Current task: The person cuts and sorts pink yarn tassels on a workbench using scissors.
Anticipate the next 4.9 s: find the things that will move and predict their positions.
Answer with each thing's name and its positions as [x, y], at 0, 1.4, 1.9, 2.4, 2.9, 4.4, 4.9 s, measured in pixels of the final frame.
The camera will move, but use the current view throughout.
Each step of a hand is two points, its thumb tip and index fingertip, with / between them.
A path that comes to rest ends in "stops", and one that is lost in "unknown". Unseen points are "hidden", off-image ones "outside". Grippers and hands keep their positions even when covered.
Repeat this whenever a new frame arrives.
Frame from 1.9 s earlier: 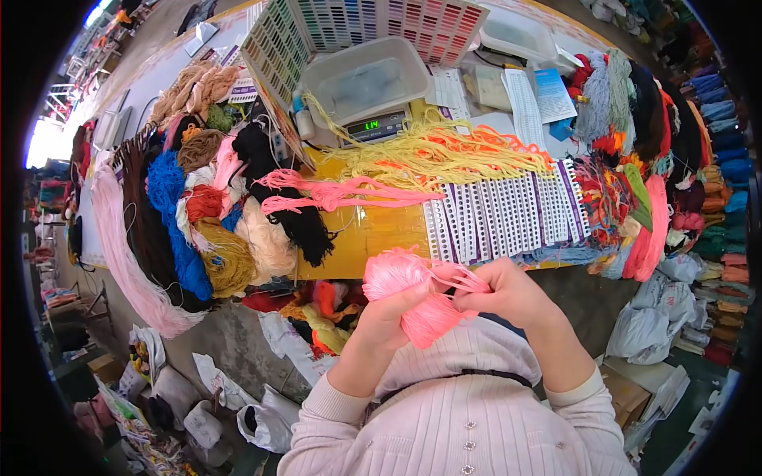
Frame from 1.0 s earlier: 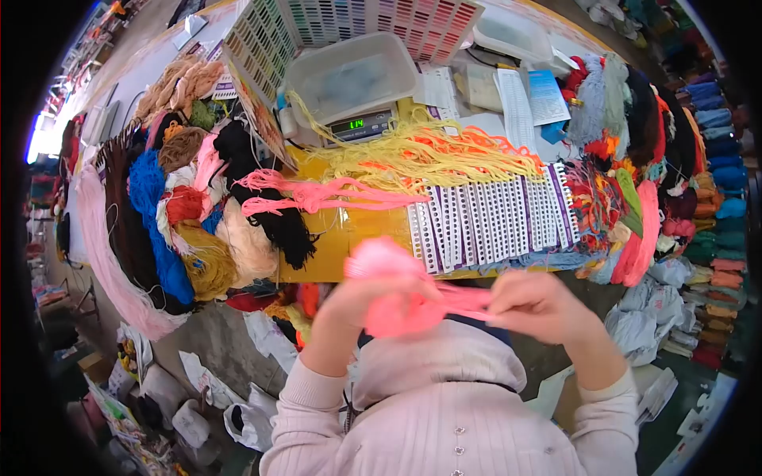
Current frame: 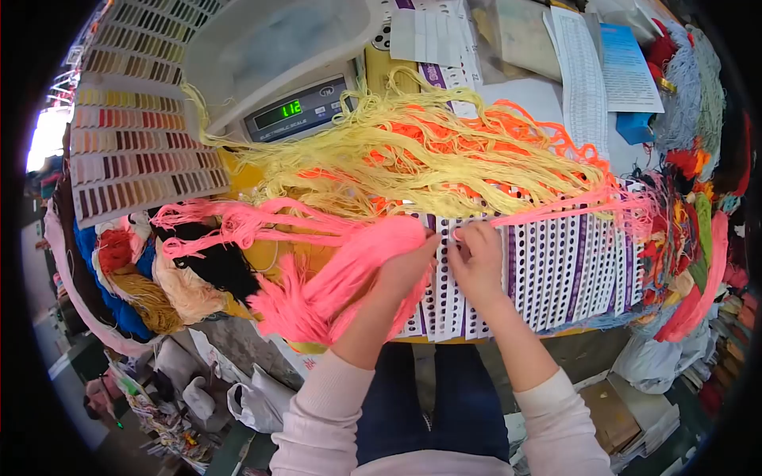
large pink yarn skein: [351, 271] [391, 266] [348, 287] [371, 268] [253, 327] [257, 448] outside
thin bunch of pink yarn strands: [554, 212] [548, 214] [460, 221] [340, 220] [307, 227] hidden hidden
left hand: [439, 240]/[437, 238] [450, 246]/[453, 250] [314, 231]/[325, 226] [422, 244]/[426, 239] [209, 286]/[218, 272] [223, 459]/[309, 413] outside
right hand: [454, 245]/[460, 235] [462, 241]/[460, 225] [446, 250]/[443, 238] [447, 238]/[442, 228] [431, 255]/[435, 221] [320, 457]/[315, 456] outside

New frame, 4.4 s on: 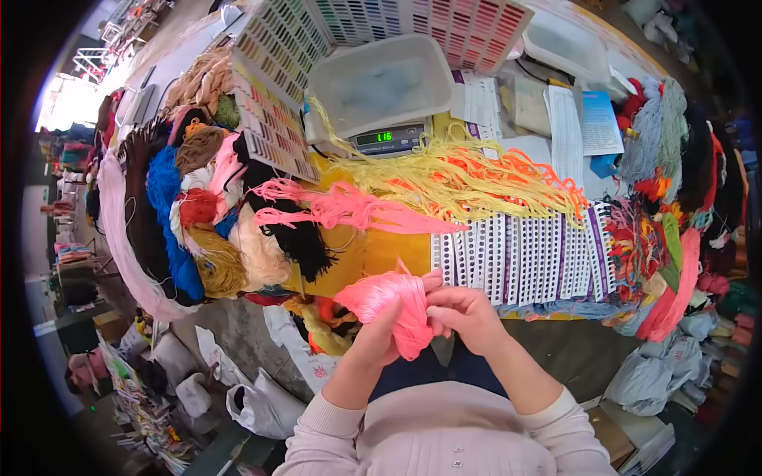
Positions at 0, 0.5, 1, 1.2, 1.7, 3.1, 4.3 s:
large pink yarn skein: [393, 307] [385, 365] [378, 386] [368, 391] [362, 382] [372, 396] [348, 396]
thin bunch of pink yarn strands: hidden hidden hidden hidden hidden [448, 376] [415, 400]
left hand: [389, 293]/[431, 278] [364, 348]/[441, 333] [357, 379]/[433, 364] [377, 408]/[427, 376] [398, 402]/[416, 376] [378, 406]/[434, 364] [373, 404]/[408, 376]
right hand: [437, 304]/[432, 307] [439, 367]/[431, 364] [459, 389]/[450, 389] [452, 401]/[441, 399] [442, 406]/[424, 404] [450, 400]/[452, 411] [401, 418]/[397, 420]

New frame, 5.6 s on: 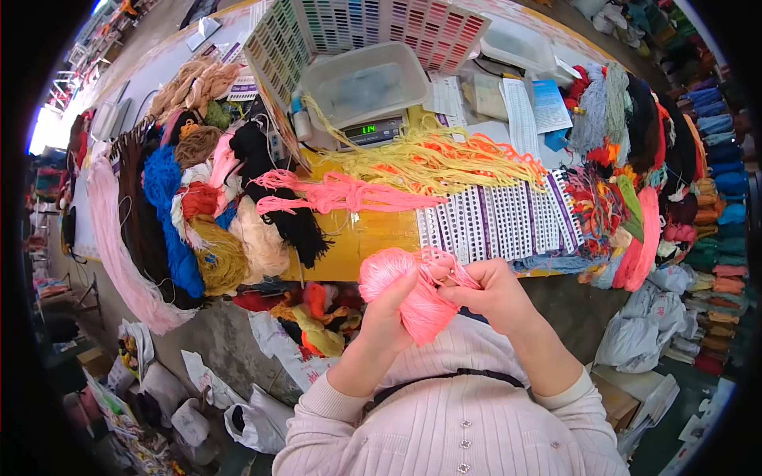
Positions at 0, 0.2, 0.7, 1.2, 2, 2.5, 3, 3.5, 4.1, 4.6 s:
large pink yarn skein: [407, 290] [408, 284] [412, 254] [379, 259] [397, 223] [420, 198] [429, 205] [430, 197] [440, 203] [357, 225]
thin bunch of pink yarn strands: [460, 274] [463, 270] [541, 232] [528, 218] [547, 159] [519, 177] [513, 179] [515, 177] [517, 183] [392, 191]
left hand: [413, 272]/[435, 258] [429, 274]/[446, 263] [359, 240]/[370, 231] [337, 238]/[343, 236] [419, 212]/[423, 217] [438, 181]/[440, 184] [460, 198]/[461, 204] [454, 192]/[454, 199] [460, 198]/[459, 200] [312, 172]/[314, 171]
right hand: [446, 296]/[443, 290] [463, 285]/[459, 288] [580, 237]/[579, 247] [586, 181]/[583, 183] [522, 196]/[521, 193] [467, 205]/[471, 197] [464, 212]/[465, 194] [471, 206]/[470, 190] [466, 204]/[467, 192] [460, 202]/[462, 189]

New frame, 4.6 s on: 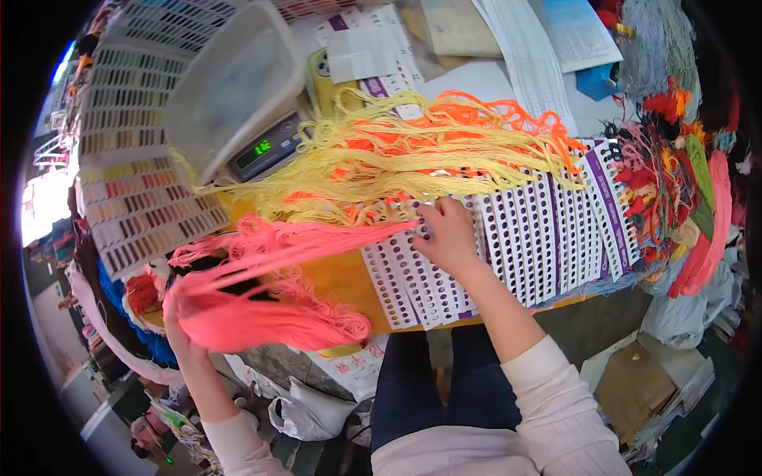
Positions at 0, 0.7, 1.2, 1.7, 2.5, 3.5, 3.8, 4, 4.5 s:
large pink yarn skein: [256, 321] [262, 466] outside outside outside outside stops
thin bunch of pink yarn strands: [298, 252] [165, 374] hidden hidden hidden hidden hidden hidden hidden
left hand: [173, 286]/[179, 276] [236, 467]/[279, 442] outside outside outside outside outside outside outside
right hand: [420, 237]/[422, 214] [298, 473]/[292, 470] outside outside outside outside outside outside outside

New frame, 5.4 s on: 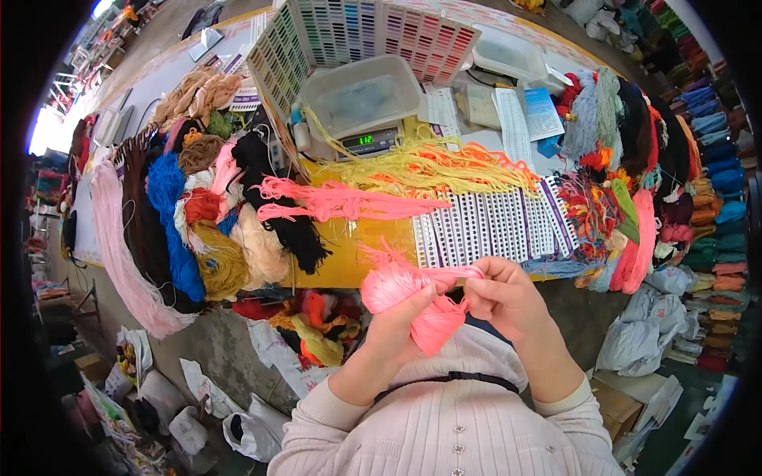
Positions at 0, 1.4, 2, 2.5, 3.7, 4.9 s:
large pink yarn skein: [411, 301] [407, 296] [412, 291] [352, 296] [428, 212] [436, 208]
thin bunch of pink yarn strands: [460, 274] [458, 274] [479, 304] [533, 229] [522, 193] [508, 201]
left hand: [422, 286]/[446, 277] [429, 283]/[440, 272] [456, 295]/[461, 304] [273, 300]/[277, 292] [465, 205]/[465, 210] [442, 199]/[443, 202]
right hand: [473, 280]/[464, 283] [452, 290]/[446, 288] [485, 317]/[480, 319] [607, 195]/[604, 195] [474, 216]/[473, 199] [466, 209]/[466, 196]

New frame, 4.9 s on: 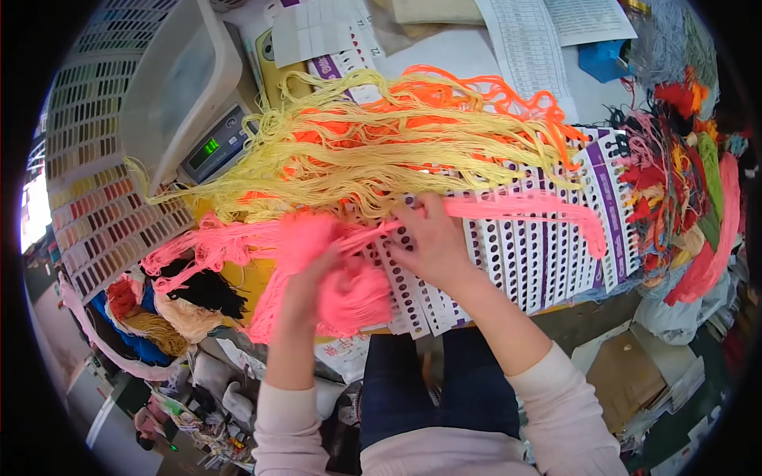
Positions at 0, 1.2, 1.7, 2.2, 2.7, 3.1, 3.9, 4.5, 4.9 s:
large pink yarn skein: [321, 271] outside outside outside outside outside outside outside outside
thin bunch of pink yarn strands: [506, 208] [130, 412] hidden hidden hidden hidden hidden hidden hidden
left hand: [335, 244]/[345, 242] outside outside outside outside outside outside outside outside
right hand: [398, 247]/[398, 216] outside outside outside outside outside outside outside outside

